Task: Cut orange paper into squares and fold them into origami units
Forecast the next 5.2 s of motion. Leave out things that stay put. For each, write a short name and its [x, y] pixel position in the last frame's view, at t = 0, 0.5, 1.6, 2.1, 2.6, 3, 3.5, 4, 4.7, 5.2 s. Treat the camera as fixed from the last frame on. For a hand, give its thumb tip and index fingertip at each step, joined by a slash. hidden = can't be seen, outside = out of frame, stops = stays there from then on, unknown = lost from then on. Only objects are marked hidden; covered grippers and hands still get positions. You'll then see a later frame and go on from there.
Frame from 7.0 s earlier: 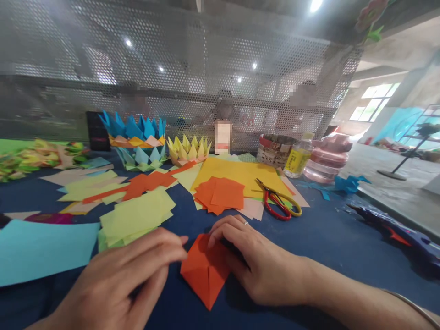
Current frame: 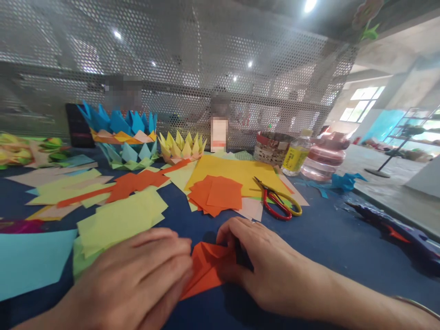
folded orange origami unit: [206, 268] [206, 270] [206, 280] [195, 266] [190, 274] [194, 270] [192, 266] [192, 266] [192, 266] [186, 266]
right hand: [233, 268]/[224, 252] [228, 267]/[220, 249] [228, 271]/[214, 243] [206, 309]/[212, 287] [208, 288]/[216, 291] [211, 284]/[216, 288] [212, 279]/[221, 286] [216, 275]/[224, 282] [216, 278]/[208, 275] [216, 277]/[189, 285]

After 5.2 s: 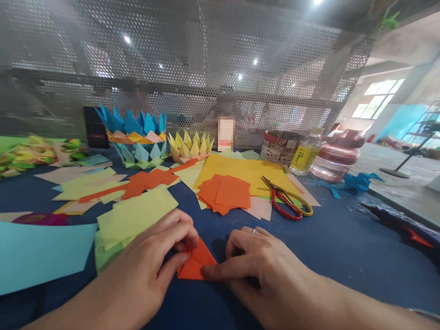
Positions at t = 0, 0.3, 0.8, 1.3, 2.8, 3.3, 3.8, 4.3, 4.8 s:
folded orange origami unit: [198, 262] [199, 259] [196, 259] [200, 261] [213, 265] [217, 274] [215, 273] [217, 271] [216, 267]
left hand: [188, 246]/[193, 252] [173, 262]/[202, 264] [183, 285]/[194, 285] [176, 260]/[199, 262] [195, 257]/[218, 263] [196, 270]/[207, 292] [203, 281]/[214, 294] [203, 279]/[210, 300] [210, 274]/[205, 293]
right hand: [227, 274]/[201, 280] [229, 277]/[201, 281] [239, 281]/[209, 287] [248, 293]/[248, 311] [234, 268]/[221, 280] [239, 258]/[227, 275] [220, 292]/[235, 289] [228, 286]/[247, 296] [233, 277]/[239, 287]

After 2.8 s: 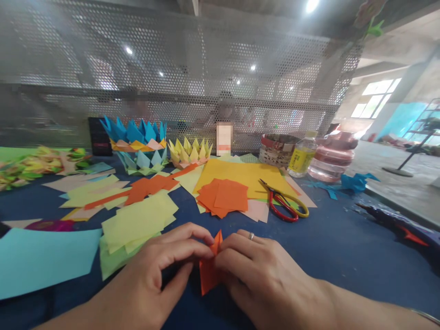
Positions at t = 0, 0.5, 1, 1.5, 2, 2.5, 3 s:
folded orange origami unit: [210, 265] [214, 274] [213, 273] [214, 271] [213, 267] [214, 268] [210, 269]
left hand: [193, 257]/[215, 264] [194, 270]/[205, 291] [201, 280]/[211, 293] [201, 279]/[207, 299] [208, 274]/[203, 293] [209, 267]/[198, 290] [208, 267]/[204, 270]
right hand: [230, 268]/[218, 279] [235, 258]/[224, 274] [217, 291]/[231, 288] [225, 285]/[242, 294] [230, 277]/[235, 286] [230, 279]/[239, 284] [225, 274]/[228, 262]

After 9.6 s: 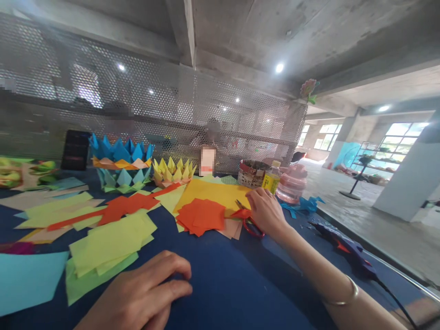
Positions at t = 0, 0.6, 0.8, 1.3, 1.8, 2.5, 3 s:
orange paper square: [208, 215] [208, 215] [208, 215] [208, 215] [208, 215] [208, 214] [189, 262]
left hand: [167, 284]/[191, 296] [151, 249]/[166, 236] [131, 248]/[128, 235] [120, 246]/[123, 247] [128, 240]/[128, 246] [176, 242]/[181, 235] [164, 256]/[191, 237]
right hand: [249, 201]/[245, 202] [221, 222]/[216, 222] [222, 221]/[216, 222] [221, 226]/[215, 227] [220, 230]/[213, 232] [218, 224]/[214, 226] [215, 249]/[206, 265]

